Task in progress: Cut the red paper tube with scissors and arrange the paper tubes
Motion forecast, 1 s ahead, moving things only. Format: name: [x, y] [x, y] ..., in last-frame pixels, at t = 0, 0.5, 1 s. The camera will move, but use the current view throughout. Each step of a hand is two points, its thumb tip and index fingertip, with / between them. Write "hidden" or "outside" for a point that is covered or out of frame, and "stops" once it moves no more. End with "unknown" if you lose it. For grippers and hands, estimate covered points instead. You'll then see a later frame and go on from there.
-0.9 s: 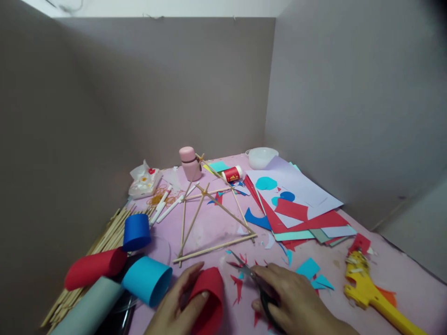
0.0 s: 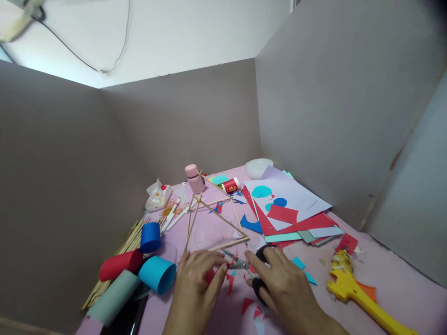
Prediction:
red paper tube: [209, 276] [201, 266] [193, 267]
black-handled scissors: [250, 267] [263, 248] [255, 261]
left hand: [226, 266]/[231, 269] [215, 261]/[214, 269] [237, 262]/[240, 265]
right hand: [264, 274]/[245, 254] [278, 261]/[260, 241] [274, 264]/[250, 247]

